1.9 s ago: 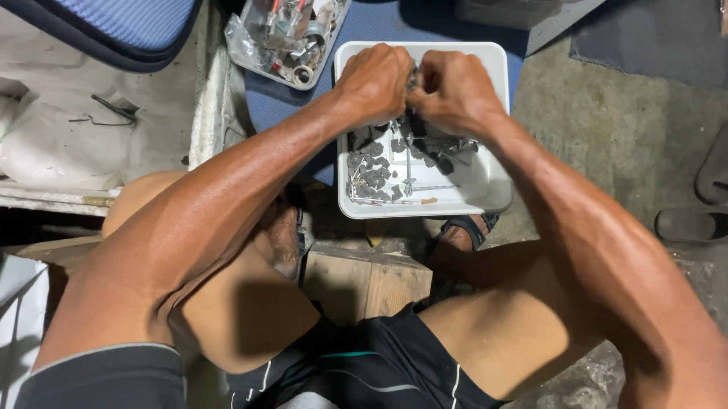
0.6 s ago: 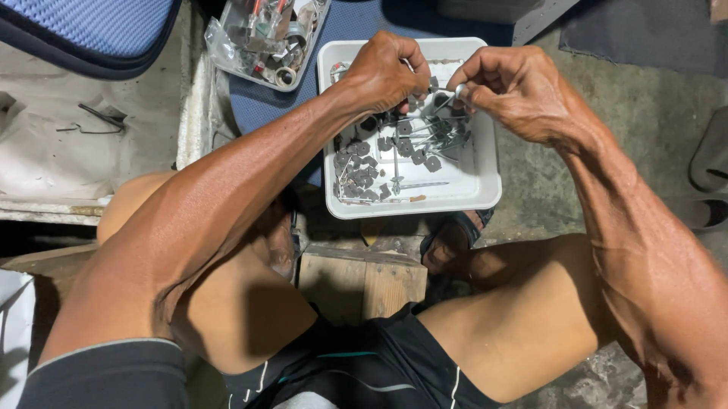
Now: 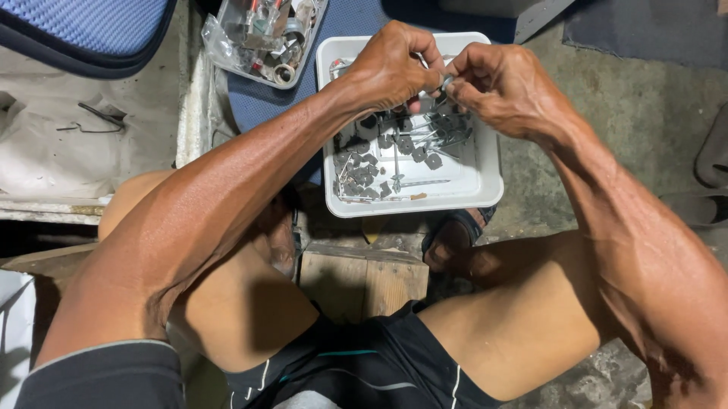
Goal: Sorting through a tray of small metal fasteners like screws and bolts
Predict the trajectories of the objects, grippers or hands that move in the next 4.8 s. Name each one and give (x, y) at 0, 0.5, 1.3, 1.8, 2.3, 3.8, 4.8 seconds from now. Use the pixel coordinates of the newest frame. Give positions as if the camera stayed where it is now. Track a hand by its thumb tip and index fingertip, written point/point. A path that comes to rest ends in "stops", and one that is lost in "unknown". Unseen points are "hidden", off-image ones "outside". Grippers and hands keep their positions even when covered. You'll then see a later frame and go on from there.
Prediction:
silver roofing nail: (442, 85) (396, 50) (396, 50) (396, 50) hidden hidden hidden
silver roofing nail: hidden hidden (414, 110) (451, 80) (441, 104) hidden hidden
dark rubber washer: (438, 86) (406, 60) (406, 60) (406, 60) hidden hidden hidden
left hand: (439, 82)/(439, 81) (379, 102)/(385, 111) (403, 112)/(402, 116) (411, 125)/(419, 119) (425, 96)/(422, 92) (370, 71)/(384, 83) (409, 94)/(411, 88)
right hand: (455, 87)/(450, 90) (435, 71)/(432, 68) (423, 121)/(422, 119) (454, 84)/(446, 79) (451, 111)/(449, 111) (440, 114)/(434, 112) (441, 102)/(437, 107)

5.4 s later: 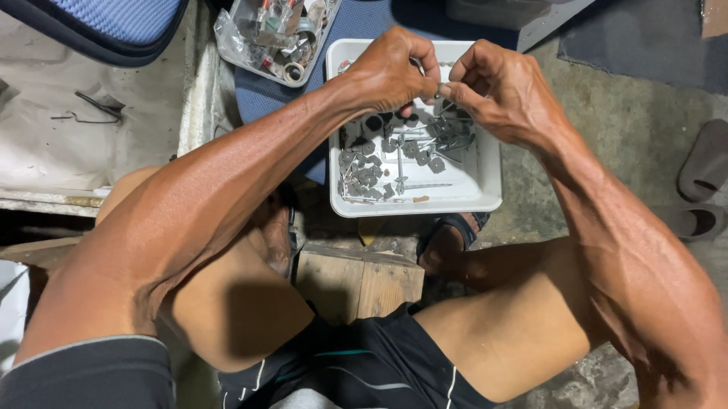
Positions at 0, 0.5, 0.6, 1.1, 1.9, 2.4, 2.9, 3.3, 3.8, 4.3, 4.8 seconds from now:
silver roofing nail: hidden hidden (450, 106) (456, 95) (446, 100) (411, 53) hidden hidden hidden hidden hidden
silver roofing nail: hidden hidden hidden hidden hidden hidden hidden (443, 115) (440, 91) (438, 99) (437, 84)
left hand: (434, 96)/(432, 91) (406, 97)/(412, 104) (404, 106)/(407, 109) (424, 94)/(428, 99) (436, 94)/(432, 92) (417, 67)/(425, 69) (386, 87)/(400, 103) (381, 99)/(407, 95) (427, 93)/(422, 91) (419, 93)/(421, 91) (437, 85)/(434, 82)
right hand: (445, 87)/(458, 83) (472, 104)/(463, 96) (474, 98)/(470, 104) (461, 102)/(469, 107) (454, 110)/(457, 111) (436, 96)/(447, 87) (451, 129)/(446, 126) (465, 120)/(461, 121) (450, 94)/(454, 101) (444, 100)/(450, 106) (440, 75)/(461, 81)

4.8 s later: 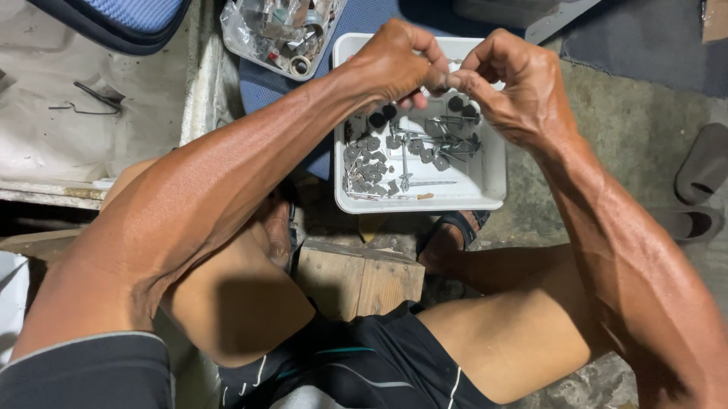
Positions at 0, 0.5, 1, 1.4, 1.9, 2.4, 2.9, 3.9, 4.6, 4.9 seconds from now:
silver roofing nail: (446, 81) (415, 44) hidden hidden hidden hidden hidden hidden hidden hidden
silver roofing nail: hidden hidden hidden (453, 117) (444, 111) (436, 104) (443, 81) hidden hidden hidden
left hand: (446, 82)/(443, 79) (414, 54)/(422, 46) (375, 85)/(385, 108) (385, 92)/(395, 105) (414, 97)/(419, 104) (418, 87)/(419, 100) (425, 61)/(432, 80) (371, 89)/(381, 115) (412, 85)/(417, 85) (410, 88)/(415, 89)
right hand: (450, 72)/(471, 78) (460, 89)/(472, 100) (481, 124)/(478, 122) (474, 122)/(474, 123) (464, 113)/(466, 119) (452, 110)/(450, 115) (446, 85)/(450, 89) (467, 124)/(463, 120) (445, 109)/(450, 112) (444, 111)/(446, 115)

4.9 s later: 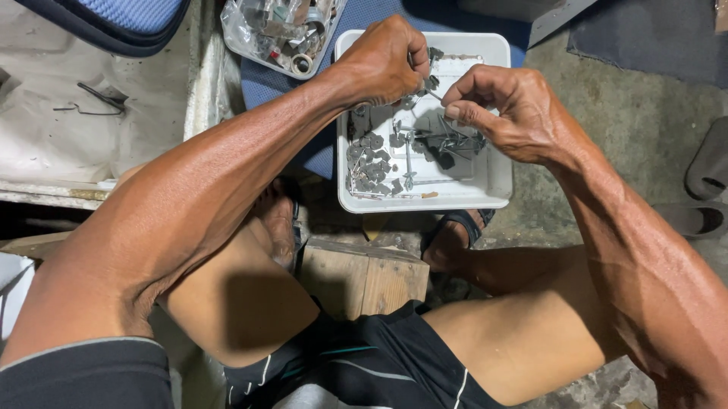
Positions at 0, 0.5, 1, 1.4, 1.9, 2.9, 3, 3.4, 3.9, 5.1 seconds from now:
silver roofing nail: hidden hidden hidden (487, 109) (516, 93) (483, 89) (476, 80) (430, 44) hidden hidden
left hand: (414, 85)/(418, 86) (440, 95)/(438, 93) (400, 47)/(409, 61) (432, 73)/(444, 78) (446, 80)/(452, 100) (478, 81)/(484, 86) (470, 78)/(476, 78) (439, 48)/(436, 52) (462, 85)/(470, 95) (457, 90)/(456, 92)
right hand: (448, 108)/(450, 113) (437, 96)/(458, 91) (401, 129)/(410, 122) (494, 118)/(482, 118) (518, 96)/(511, 95) (494, 95)/(497, 74) (489, 86)/(499, 81) (406, 145)/(419, 134) (505, 131)/(506, 130) (490, 133)/(473, 123)

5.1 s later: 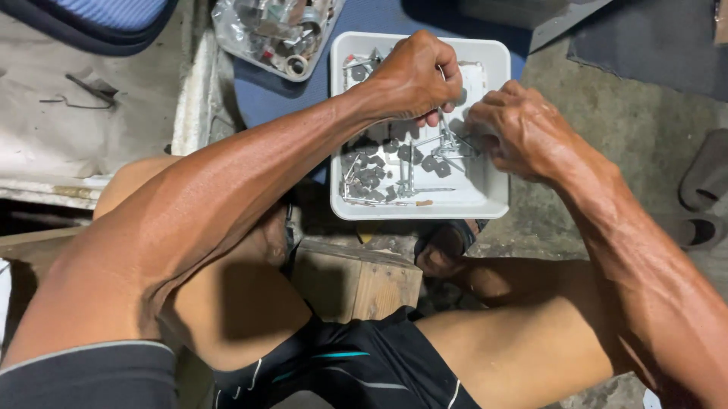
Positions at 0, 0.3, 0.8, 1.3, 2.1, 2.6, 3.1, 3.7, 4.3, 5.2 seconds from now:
silver roofing nail: hidden hidden hidden hidden hidden hidden hidden (452, 74) (466, 67) (455, 51)
dark rubber washer: (458, 98) (440, 89) (453, 101) (456, 102) hidden hidden hidden hidden hidden hidden
left hand: (455, 97)/(454, 99) (438, 82)/(435, 88) (444, 96)/(445, 99) (447, 94)/(447, 102) (465, 58)/(464, 68) (447, 71)/(454, 83) (445, 75)/(444, 72) (426, 52)/(430, 57) (435, 70)/(443, 76) (421, 66)/(426, 67)
right hand: (488, 140)/(471, 129) (475, 139)/(486, 140) (474, 125)/(482, 120) (478, 113)/(487, 110) (499, 127)/(498, 100) (480, 107)/(480, 104) (458, 70)/(461, 74) (463, 89)/(453, 88) (465, 72)/(468, 73) (479, 32)/(480, 36)

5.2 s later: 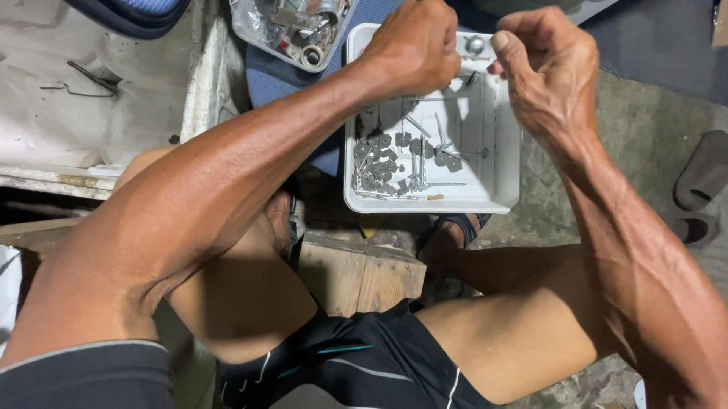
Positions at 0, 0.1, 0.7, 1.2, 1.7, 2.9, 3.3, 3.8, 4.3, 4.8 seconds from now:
silver roofing nail: hidden hidden hidden (500, 100) (497, 88) (488, 63) (479, 41) stops
silver roofing nail: hidden hidden hidden hidden hidden hidden hidden (508, 106) (484, 122) (478, 103)
dark rubber washer: hidden hidden hidden hidden (476, 109) (471, 72) (466, 61) (466, 61) hidden hidden
left hand: (437, 61)/(443, 62) (432, 84)/(437, 92) (412, 161)/(409, 153) (447, 142)/(444, 154) (466, 110)/(471, 105) (452, 67)/(456, 80) (450, 150)/(447, 168) (455, 133)/(461, 145) (464, 104)/(468, 105) (461, 92)/(468, 96)
right hand: (501, 28)/(501, 32) (499, 56)/(496, 55) (470, 156)/(469, 152) (504, 122)/(504, 75) (496, 86)/(505, 74) (499, 68)/(504, 51) (497, 137)/(484, 136) (525, 119)/(522, 125) (503, 141)/(503, 150) (474, 107)/(487, 104)

